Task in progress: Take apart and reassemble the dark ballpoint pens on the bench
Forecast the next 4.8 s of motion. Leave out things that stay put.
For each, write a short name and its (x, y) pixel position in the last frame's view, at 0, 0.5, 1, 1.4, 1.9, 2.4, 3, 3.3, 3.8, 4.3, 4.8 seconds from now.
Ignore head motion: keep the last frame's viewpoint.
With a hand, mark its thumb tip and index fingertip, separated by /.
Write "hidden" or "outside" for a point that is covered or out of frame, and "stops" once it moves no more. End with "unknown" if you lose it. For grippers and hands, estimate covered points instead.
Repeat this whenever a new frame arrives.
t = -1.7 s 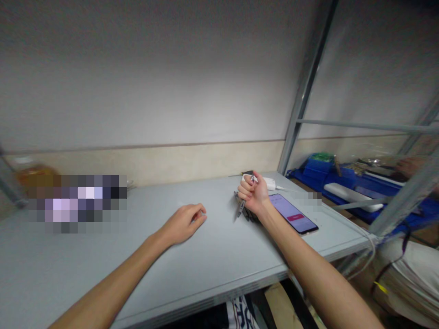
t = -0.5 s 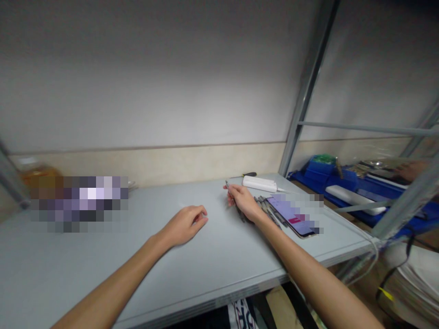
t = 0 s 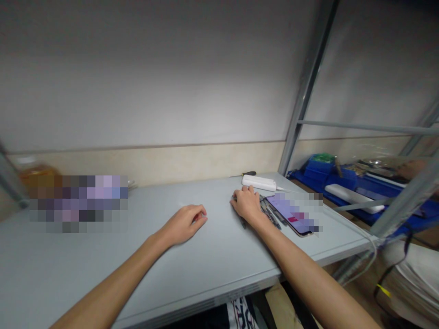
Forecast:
bunch of dark ballpoint pens: (266, 210) (266, 210) (266, 210) (266, 210) (253, 211) (252, 211) (252, 210) (252, 210) (250, 210) (248, 211) (244, 210)
right hand: (232, 200)/(235, 197) (234, 199)/(238, 192) (231, 202)/(239, 193) (231, 200)/(241, 191) (232, 197)/(244, 190) (232, 199)/(245, 191) (232, 198)/(244, 191) (231, 199)/(244, 192) (231, 204)/(240, 191) stops

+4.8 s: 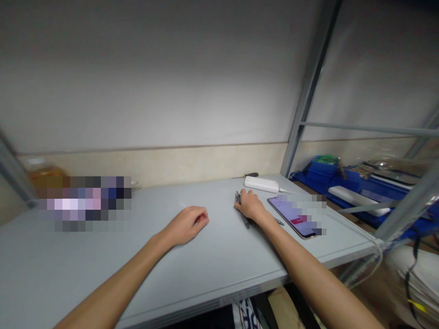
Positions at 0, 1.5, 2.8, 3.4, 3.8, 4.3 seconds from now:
bunch of dark ballpoint pens: (247, 211) (241, 204) (202, 199) (203, 203) (202, 202) (206, 204)
left hand: (208, 219)/(207, 223) (209, 219)/(207, 223) (215, 224)/(217, 204) (216, 221)/(217, 204) (215, 219)/(217, 201) (219, 223)/(218, 209)
right hand: (238, 203)/(242, 196) (233, 201)/(231, 189) (198, 204)/(198, 180) (195, 206)/(200, 181) (190, 207)/(201, 180) (197, 202)/(200, 182)

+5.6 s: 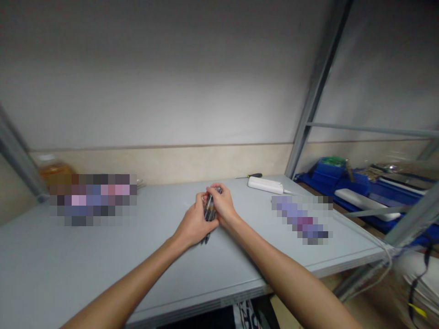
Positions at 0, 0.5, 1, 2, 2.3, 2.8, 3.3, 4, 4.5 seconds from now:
bunch of dark ballpoint pens: (209, 210) (201, 225) (190, 219) (165, 221) (168, 220) (168, 221) (165, 223) (162, 224) (161, 226)
dark ballpoint pen: hidden hidden hidden (188, 222) (188, 221) (190, 220) (196, 215) (202, 209) (198, 212)
left hand: (216, 219)/(210, 196) (210, 218)/(204, 209) (198, 212)/(194, 210) (176, 217)/(171, 213) (184, 214)/(172, 212) (185, 219)/(174, 206) (178, 225)/(176, 202) (172, 225)/(177, 204) (172, 226)/(174, 204)
right hand: (208, 188)/(211, 186) (201, 195)/(202, 200) (203, 189)/(209, 185) (200, 215)/(198, 212) (203, 215)/(198, 211) (203, 214)/(196, 214) (210, 207)/(203, 208) (216, 204)/(209, 206) (212, 206)/(206, 207)

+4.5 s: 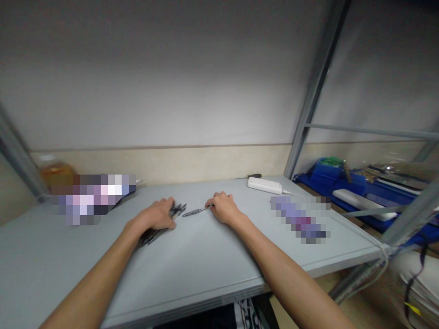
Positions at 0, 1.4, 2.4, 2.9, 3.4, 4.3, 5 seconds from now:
dark ballpoint pen: (198, 211) (198, 211) (208, 205) stops
left hand: (172, 225)/(175, 204) (178, 220)/(178, 199) (183, 209)/(187, 205) (187, 210)/(185, 208) (187, 210)/(184, 209) (187, 210)/(184, 209) (208, 211)/(211, 197)
right hand: (212, 205)/(206, 206) (211, 206)/(205, 206) (222, 202)/(216, 202) (222, 202)/(216, 203) (221, 202)/(216, 203) (219, 204)/(213, 203) (211, 203)/(208, 210)

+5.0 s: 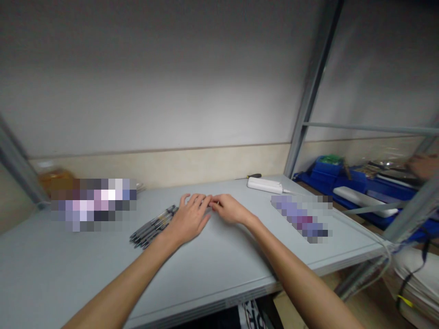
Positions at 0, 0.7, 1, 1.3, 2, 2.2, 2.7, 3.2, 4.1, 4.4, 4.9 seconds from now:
dark ballpoint pen: (208, 206) (218, 220) (217, 219) (217, 218) (213, 216) (212, 215) (216, 215) (213, 211) (214, 204) stops
left hand: (209, 214)/(212, 199) (212, 220)/(215, 220) (208, 216)/(210, 218) (210, 216)/(211, 218) (203, 218)/(206, 220) (207, 216)/(206, 221) (214, 215)/(210, 222) (210, 208)/(210, 217) (205, 201)/(204, 207) stops
right hand: (211, 205)/(209, 212) (218, 231)/(223, 229) (218, 231)/(227, 225) (220, 231)/(229, 224) (219, 216)/(220, 219) (220, 212)/(218, 213) (222, 211)/(223, 213) (217, 211)/(220, 208) (221, 206)/(220, 203) (220, 205)/(221, 202) (220, 209)/(221, 204)

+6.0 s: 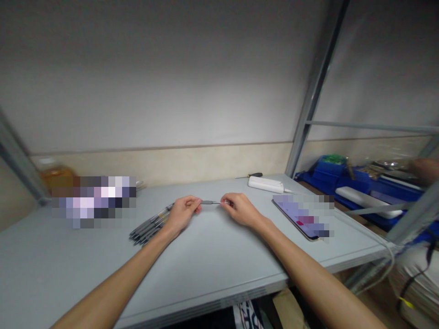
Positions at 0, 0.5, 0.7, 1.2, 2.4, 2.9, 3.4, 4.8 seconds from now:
dark ballpoint pen: (213, 202) (212, 203) (212, 203) (213, 203) (210, 201) (210, 199) (210, 198) (199, 195)
left hand: (203, 200)/(202, 204) (204, 200)/(203, 206) (204, 200)/(202, 206) (205, 203)/(204, 206) (202, 199)/(200, 201) (200, 196)/(198, 199) (202, 198)/(201, 197) (195, 193)/(194, 194)
right hand: (223, 204)/(221, 205) (223, 205)/(221, 206) (222, 205)/(222, 207) (223, 204)/(222, 206) (220, 203)/(221, 205) (222, 200)/(221, 200) (224, 199)/(222, 197) (228, 194)/(225, 192)

